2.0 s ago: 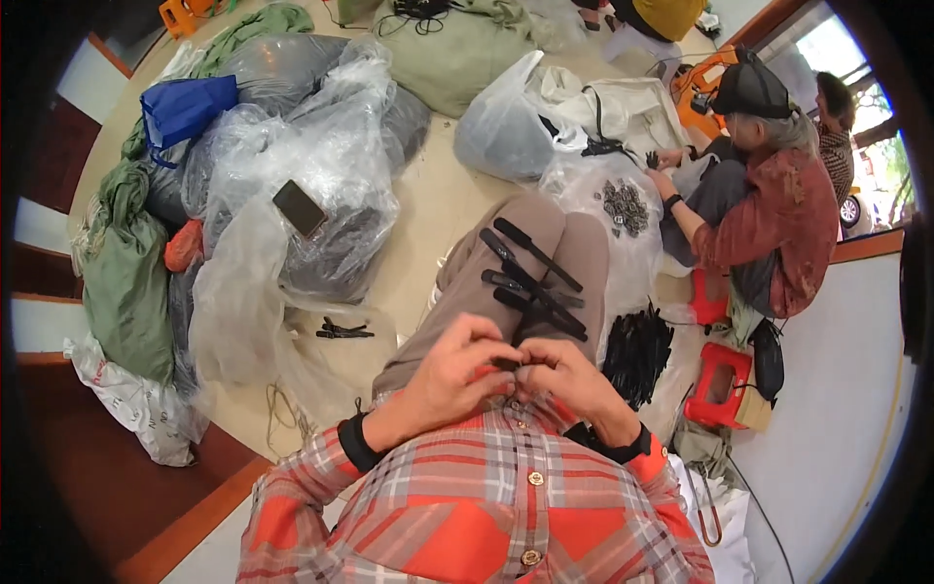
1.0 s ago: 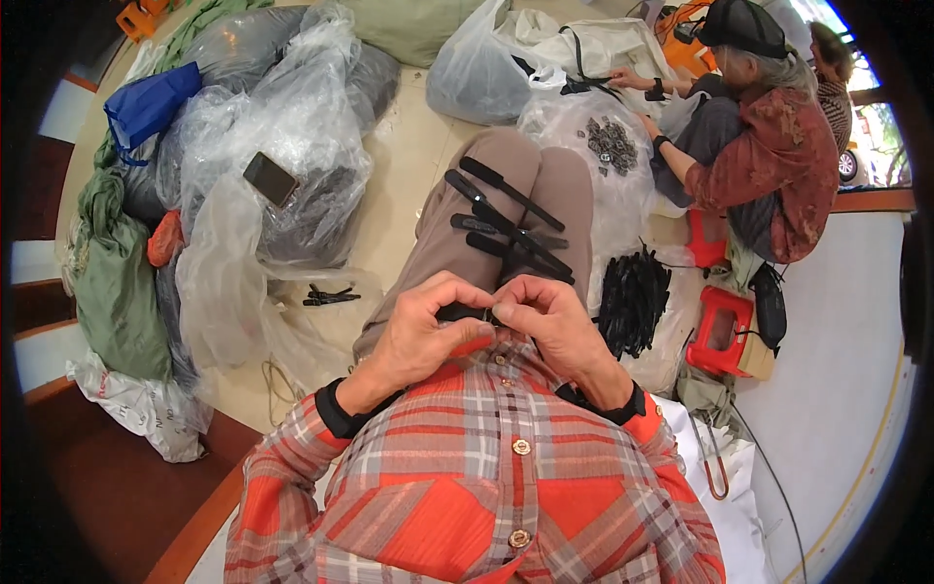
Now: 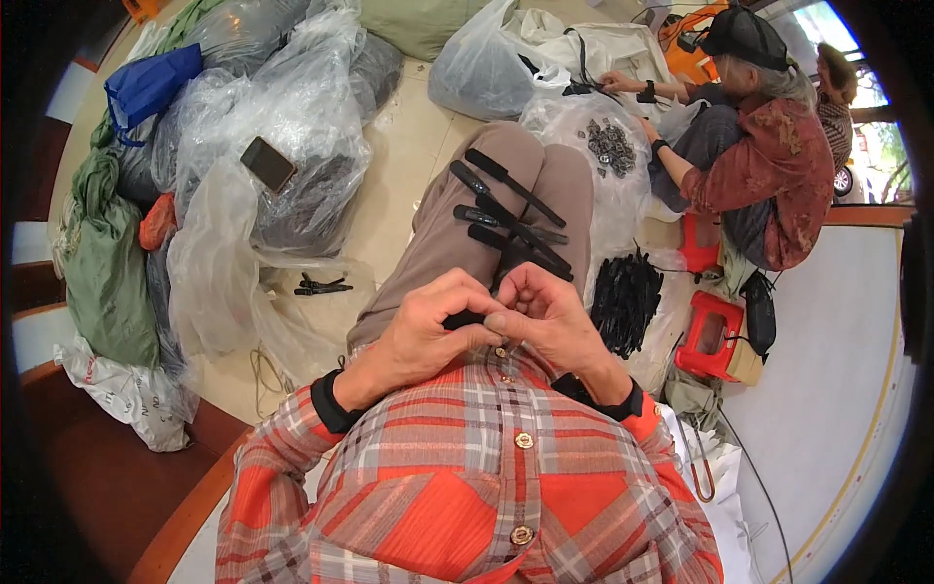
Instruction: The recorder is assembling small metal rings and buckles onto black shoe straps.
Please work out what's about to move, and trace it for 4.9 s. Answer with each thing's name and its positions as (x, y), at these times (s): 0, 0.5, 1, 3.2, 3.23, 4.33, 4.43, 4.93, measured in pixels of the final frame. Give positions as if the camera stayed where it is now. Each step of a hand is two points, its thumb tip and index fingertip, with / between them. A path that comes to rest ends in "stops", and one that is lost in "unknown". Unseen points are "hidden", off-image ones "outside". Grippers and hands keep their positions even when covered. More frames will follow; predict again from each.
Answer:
black shoe strap with buckle: (467, 318) (472, 308) (469, 316) (315, 289) (317, 294) (456, 269) (459, 259) (432, 247)
left hand: (490, 337)/(494, 311) (476, 327)/(480, 275) (462, 313)/(463, 273) (297, 296)/(294, 291) (295, 290)/(291, 285) (410, 231)/(406, 219) (418, 253)/(414, 237) (434, 258)/(432, 230)
right hand: (493, 317)/(499, 300) (495, 321)/(488, 314) (488, 323)/(481, 316) (580, 206)/(573, 208) (573, 203)/(566, 203) (453, 271)/(450, 277) (457, 255)/(453, 260) (472, 254)/(466, 233)

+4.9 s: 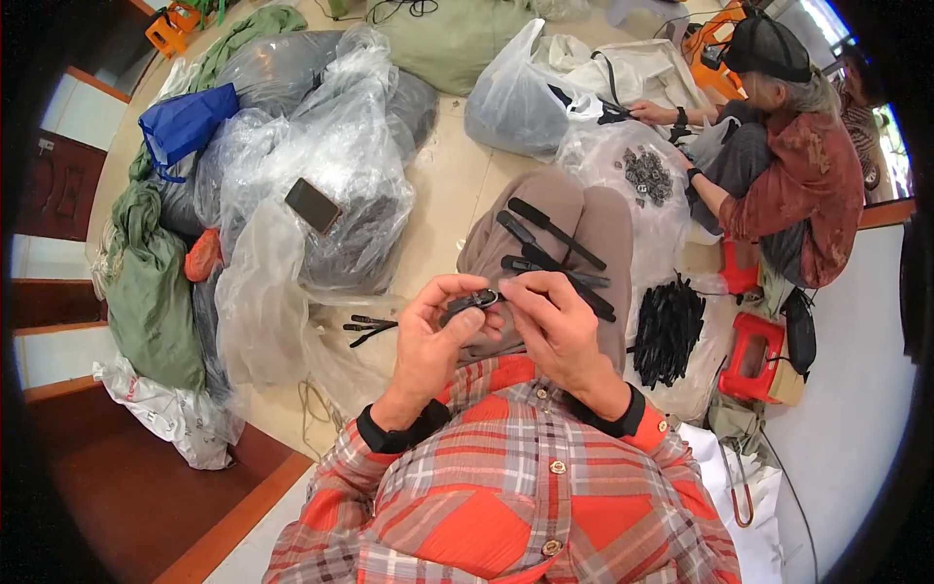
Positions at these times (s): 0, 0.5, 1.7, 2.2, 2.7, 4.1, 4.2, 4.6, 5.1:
black shoe strap with buckle: (479, 301) (483, 313) (493, 317) (488, 309) (483, 303) (499, 317) (497, 321) (489, 316) (500, 322)
left hand: (481, 313)/(478, 284) (471, 320)/(480, 291) (484, 315)/(479, 309) (485, 312)/(485, 299) (485, 307)/(488, 303) (490, 314)/(481, 309) (480, 304)/(475, 310) (485, 306)/(484, 320) (492, 310)/(484, 318)
right hand: (516, 307)/(510, 288) (518, 328)/(518, 311) (520, 338)/(520, 328) (510, 318)/(511, 323) (499, 312)/(504, 327) (503, 326)/(502, 321) (508, 318)/(504, 330) (494, 322)/(496, 338) (516, 326)/(507, 325)

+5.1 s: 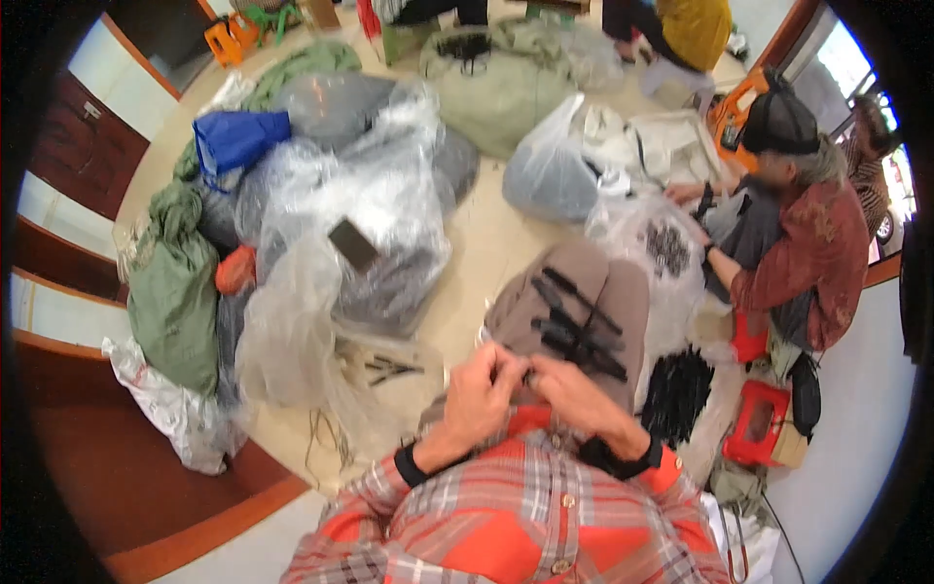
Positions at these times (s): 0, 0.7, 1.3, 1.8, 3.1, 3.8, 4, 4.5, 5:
left hand: (520, 361)/(512, 369) (534, 370)/(525, 370) (530, 370)/(522, 369) (523, 362)/(518, 369) (526, 364)/(522, 367) (534, 375)/(531, 374) (536, 370)/(535, 370) (536, 381)/(534, 376) (535, 386)/(534, 385)
right hand: (539, 378)/(531, 378) (538, 377)/(521, 378) (538, 375)/(524, 377) (532, 378)/(529, 389) (540, 380)/(534, 392) (547, 385)/(546, 388) (545, 385)/(545, 388) (545, 386)/(546, 391) (539, 394)/(544, 397)

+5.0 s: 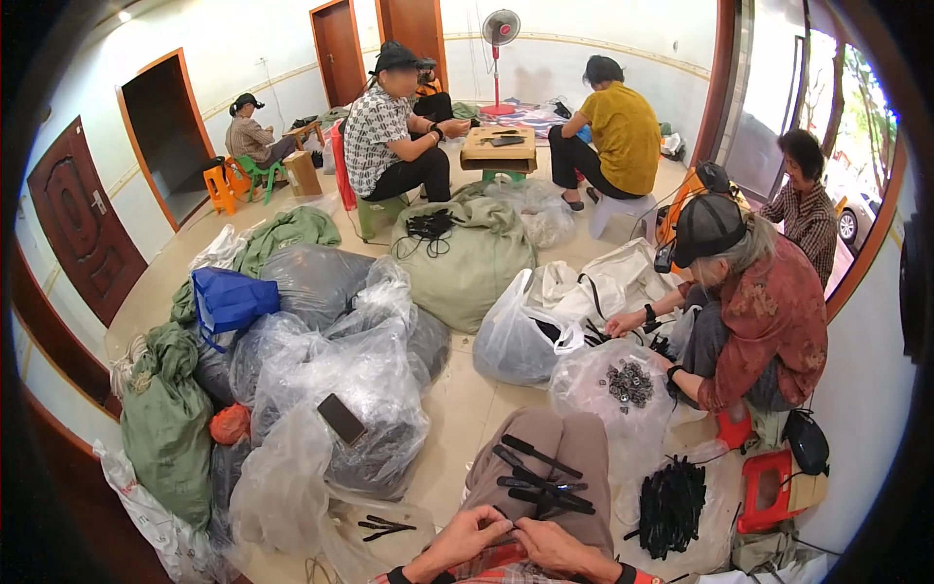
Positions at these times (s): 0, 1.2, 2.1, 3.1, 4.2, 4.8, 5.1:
black shoe strap with buckle: (511, 524) (491, 515) (495, 505) (500, 521) (531, 500) (509, 502) (507, 503)
left hand: (509, 528)/(510, 528) (508, 521)/(512, 514) (512, 509)/(511, 509) (515, 518)/(510, 513) (493, 411)/(495, 396) (518, 508)/(522, 503) (519, 504)/(518, 508)
right hand: (512, 534)/(519, 536) (510, 522)/(508, 535) (516, 519)/(514, 526) (519, 525)/(509, 521) (543, 507)/(530, 515) (531, 515)/(521, 524) (526, 520)/(519, 524)

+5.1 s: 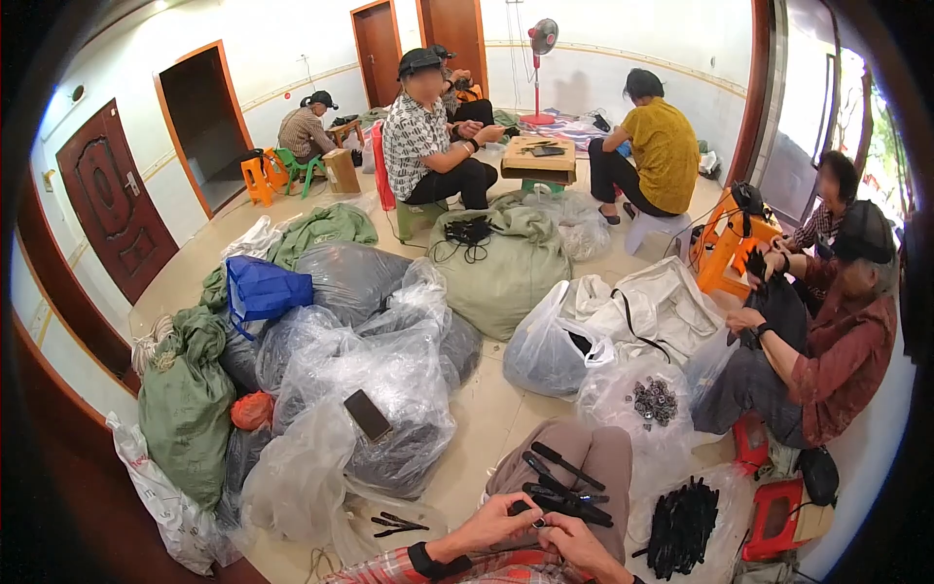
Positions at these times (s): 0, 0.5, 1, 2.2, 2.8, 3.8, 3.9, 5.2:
black shoe strap with buckle: (527, 511) (545, 517) (550, 516) (546, 493) (546, 499) (539, 509) (539, 510) (526, 501)
left hand: (539, 513)/(537, 517) (539, 507)/(541, 507) (535, 401)/(530, 380) (547, 501)/(552, 489) (537, 499)/(534, 497) (525, 489)/(537, 504) (524, 489)/(536, 504) (523, 494)/(521, 505)
right hand: (544, 529)/(536, 533) (552, 525)/(549, 534) (552, 528)/(542, 533) (555, 505)/(546, 505) (550, 512)/(552, 520) (551, 517)/(538, 529) (550, 518)/(537, 530) (538, 516)/(533, 519)

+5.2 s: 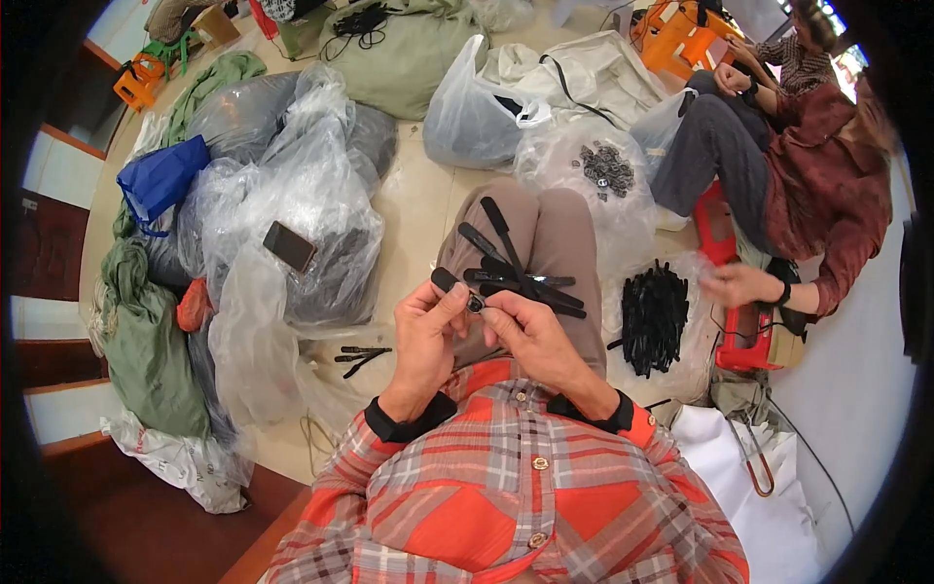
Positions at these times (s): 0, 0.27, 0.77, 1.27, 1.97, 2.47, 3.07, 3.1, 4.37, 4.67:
black shoe strap with buckle: (467, 296) (427, 305) (353, 378) (355, 366) stops
left hand: (461, 288)/(462, 303) (425, 284)/(435, 298) (341, 376)/(352, 378) (366, 369)/(369, 361) (387, 322)/(387, 325) (407, 278)/(415, 278) (403, 275)/(397, 264) (401, 277)/(396, 266) (444, 322)/(453, 303) (438, 310)/(441, 291)
right hand: (488, 315)/(483, 319) (470, 324)/(467, 324) (506, 343)/(501, 343) (536, 357)/(513, 352) (598, 289)/(589, 280) (621, 220)/(616, 214) (593, 184)/(598, 182) (593, 183)/(598, 182) (516, 245)/(523, 232) (512, 230)/(516, 215)

